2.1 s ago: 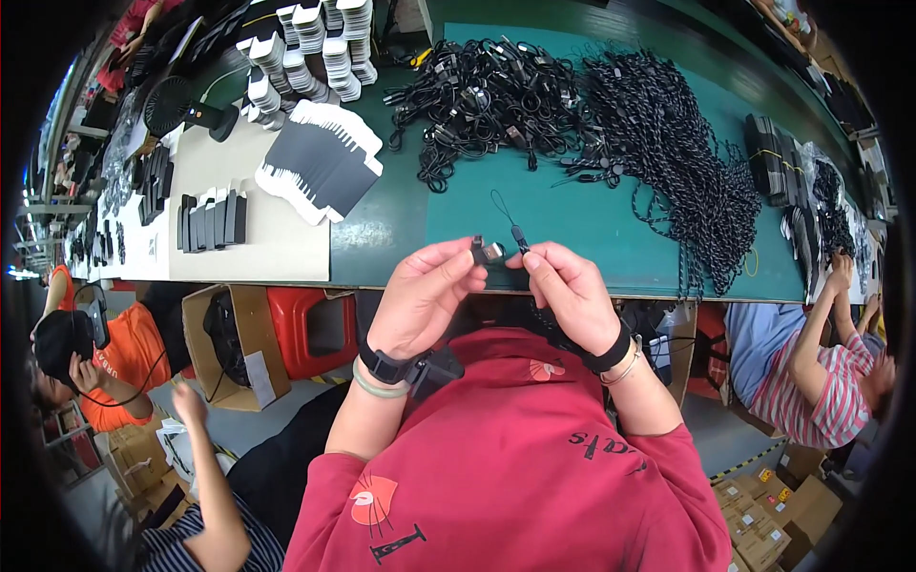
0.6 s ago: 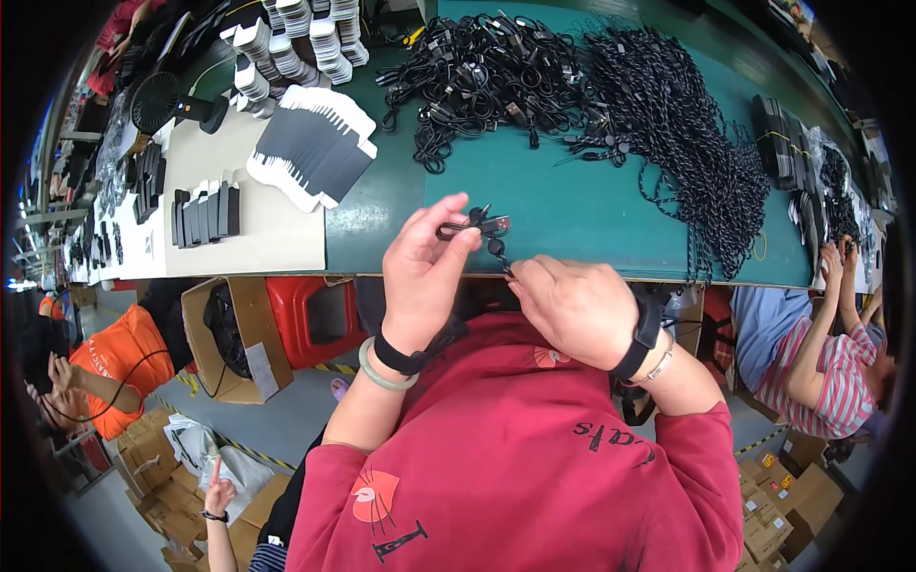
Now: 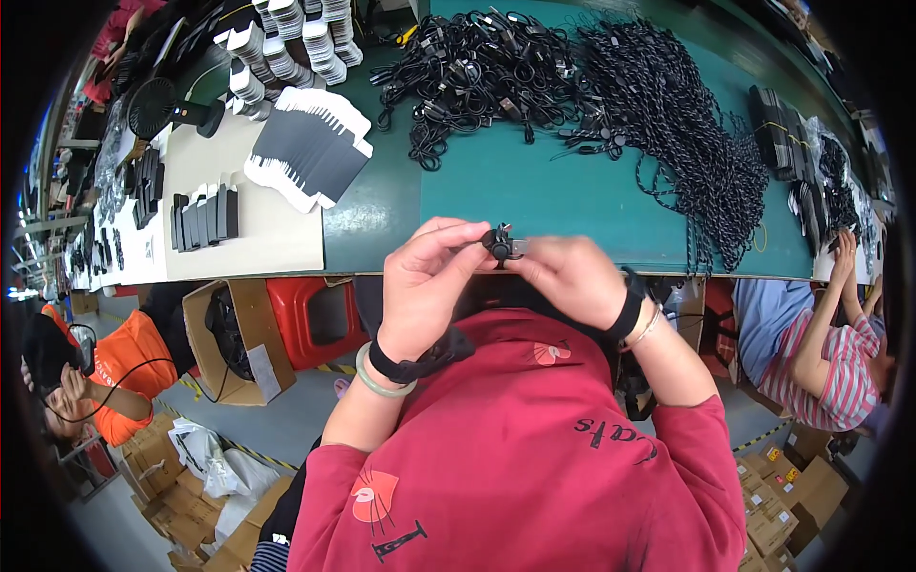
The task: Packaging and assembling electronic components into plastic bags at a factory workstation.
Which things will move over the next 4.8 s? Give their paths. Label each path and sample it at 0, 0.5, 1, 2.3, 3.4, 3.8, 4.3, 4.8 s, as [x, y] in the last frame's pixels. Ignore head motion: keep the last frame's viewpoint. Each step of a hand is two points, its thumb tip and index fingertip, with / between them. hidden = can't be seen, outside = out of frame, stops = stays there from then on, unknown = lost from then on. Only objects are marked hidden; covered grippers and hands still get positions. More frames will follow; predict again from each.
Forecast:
black coiled USB cable: [499, 243] [511, 257] [507, 252] [508, 233] [512, 220] [525, 205] [524, 212] [512, 222]
black braided lanyard: [498, 247] [510, 258] [510, 250] [511, 232] [518, 219] [529, 205] [527, 209] [507, 226]
small black cardboard box: [338, 172] [338, 172] [338, 172] [338, 172] [340, 163] [419, 194] [490, 247] [493, 257]
left hand: [478, 250]/[486, 225] [491, 260]/[499, 240] [494, 261]/[498, 241] [494, 242]/[490, 217] [346, 182]/[317, 162] [432, 214]/[396, 184] [505, 264]/[483, 221] [512, 275]/[490, 229]
right hand: [515, 267]/[513, 261] [515, 251]/[514, 239] [526, 243]/[530, 236] [529, 242]/[504, 228] [527, 240]/[512, 210] [535, 232]/[521, 189] [536, 233]/[526, 190] [525, 249]/[515, 215]

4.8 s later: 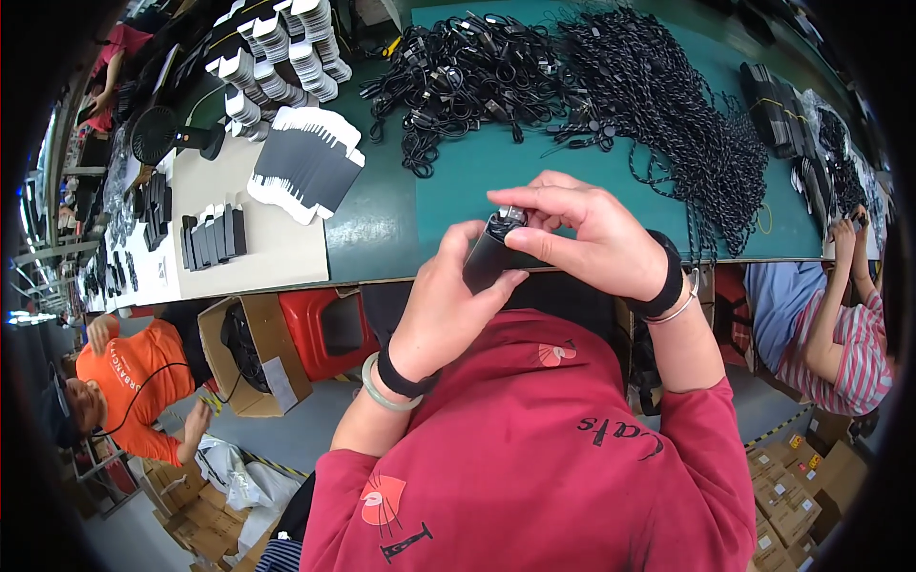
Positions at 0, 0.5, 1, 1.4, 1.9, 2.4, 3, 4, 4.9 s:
small black cardboard box: [488, 257] [493, 258] [494, 260] [499, 258] [491, 248] [487, 247] [485, 256] [483, 276] [427, 209]
left hand: [510, 274]/[486, 230] [516, 275]/[489, 228] [520, 281]/[493, 234] [520, 277]/[490, 226] [512, 265]/[477, 217] [510, 265]/[483, 207] [502, 274]/[477, 215] [508, 286]/[503, 223] [441, 251]/[432, 213]
right hand: [518, 247]/[506, 214] [523, 235]/[508, 208] [526, 236]/[505, 204] [515, 230]/[505, 216] [514, 228]/[505, 220] [520, 217]/[491, 203] [514, 236]/[494, 223] [519, 280]/[510, 246] [620, 205]/[579, 188]

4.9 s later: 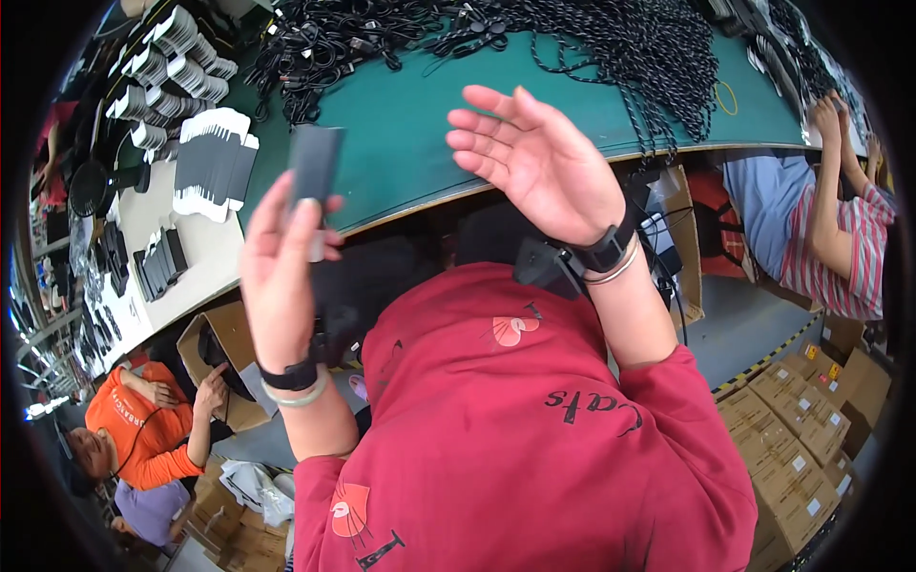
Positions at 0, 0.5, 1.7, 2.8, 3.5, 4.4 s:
small black cardboard box: [313, 174] [200, 241] hidden [177, 237] stops
left hand: [319, 211]/[313, 176] [202, 253]/[187, 252] [163, 217]/[158, 193] [405, 261]/[420, 247] [410, 197]/[449, 190] [523, 367]/[526, 322]
right hand: [516, 98]/[462, 96] [506, 118]/[463, 111] [432, 162]/[403, 156] [452, 413]/[439, 384] [456, 256]/[433, 210] [450, 279]/[430, 289]

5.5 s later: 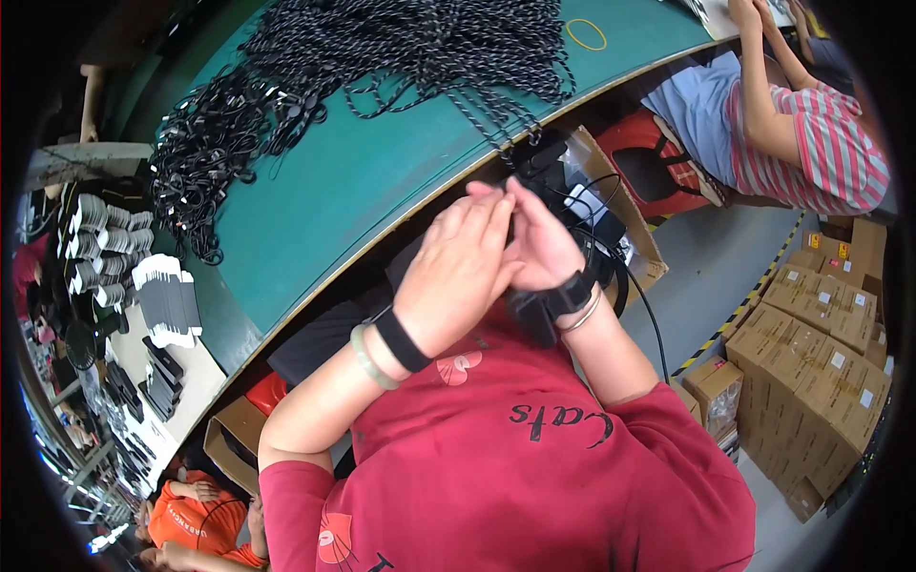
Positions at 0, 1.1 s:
left hand: [508, 255]/[506, 201] [545, 177]/[530, 176]
right hand: [515, 181]/[470, 187] [557, 162]/[548, 175]

